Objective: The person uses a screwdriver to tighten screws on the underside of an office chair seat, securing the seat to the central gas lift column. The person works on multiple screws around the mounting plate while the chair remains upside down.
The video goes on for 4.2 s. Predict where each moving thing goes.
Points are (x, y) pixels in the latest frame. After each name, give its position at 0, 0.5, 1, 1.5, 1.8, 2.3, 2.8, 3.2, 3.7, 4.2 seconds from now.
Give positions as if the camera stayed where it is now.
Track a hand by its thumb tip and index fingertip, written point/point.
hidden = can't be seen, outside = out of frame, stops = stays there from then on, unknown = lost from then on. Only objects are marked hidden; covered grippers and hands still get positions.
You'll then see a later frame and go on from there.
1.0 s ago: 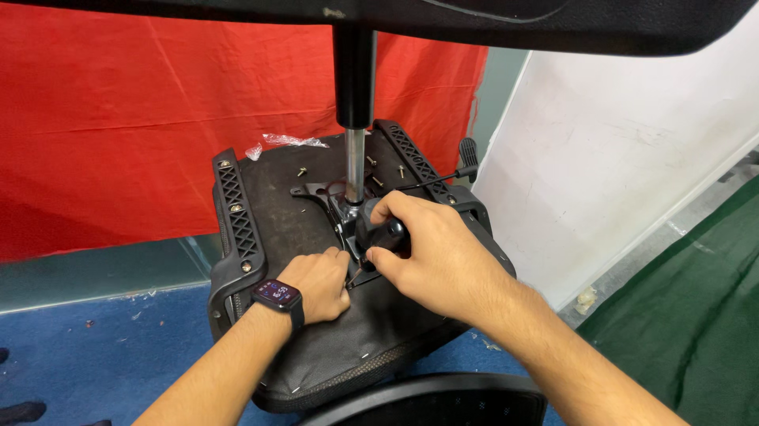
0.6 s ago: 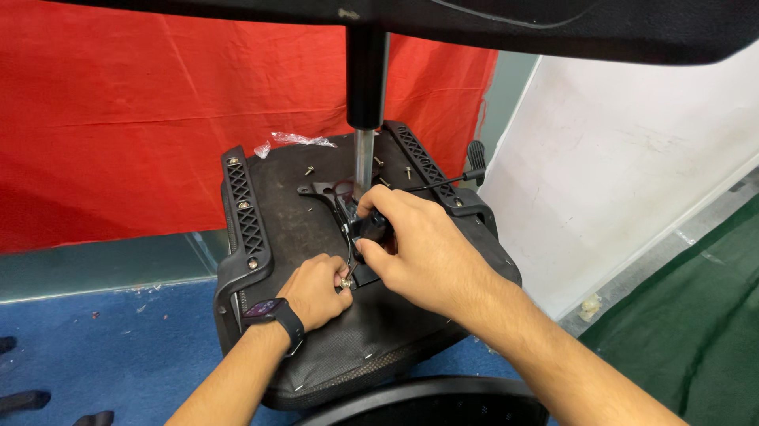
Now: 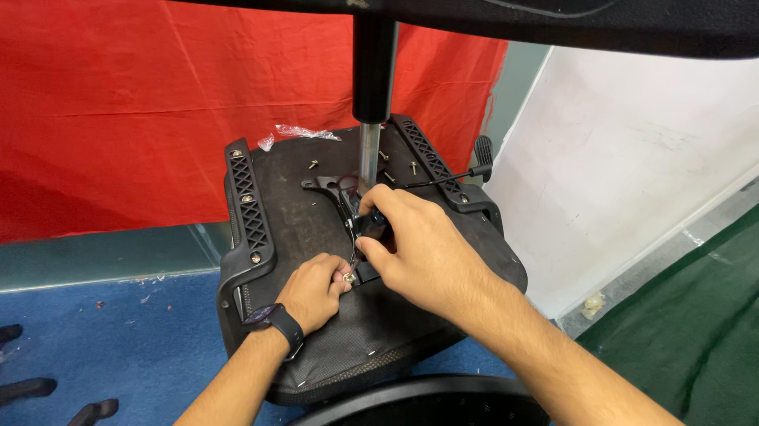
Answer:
black-handled screwdriver: (369, 231) (359, 235) (357, 235) (356, 232) (353, 228) (349, 223) (351, 221) (357, 218) stops
left hand: (347, 284)/(346, 274) (345, 286)/(345, 276) (347, 284)/(347, 276) (348, 284)/(347, 276) (348, 283)/(346, 273) (353, 283)/(351, 272) (364, 279)/(356, 270) stops
right hand: (363, 243)/(370, 215) (342, 232)/(375, 217) (337, 232)/(370, 205) (339, 223)/(374, 208) (337, 241)/(318, 204) (339, 222)/(349, 193) (360, 231)/(348, 223) (352, 229)/(360, 205) (349, 218)/(360, 196) (351, 217)/(357, 197)

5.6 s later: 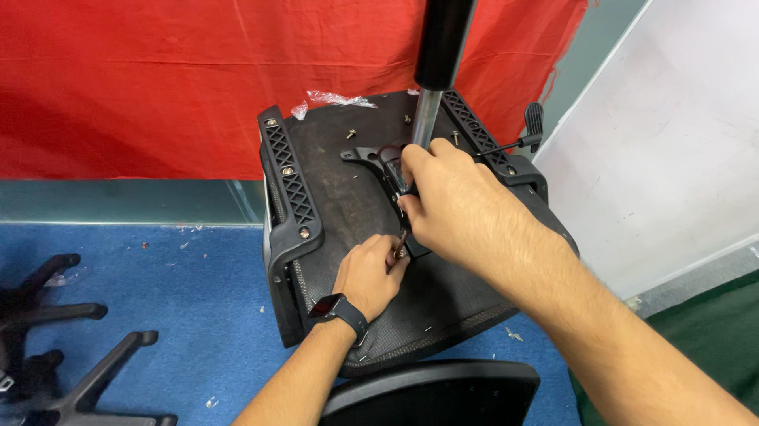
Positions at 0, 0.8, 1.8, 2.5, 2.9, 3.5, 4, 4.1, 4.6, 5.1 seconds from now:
right hand: (406, 204)/(414, 178) (395, 208)/(409, 179) (391, 204)/(408, 188) (380, 199)/(409, 180) (396, 199)/(415, 182) (376, 198)/(409, 180) (383, 192)/(408, 173) (383, 195)/(407, 177) (385, 196)/(428, 188) (397, 194)/(421, 185)

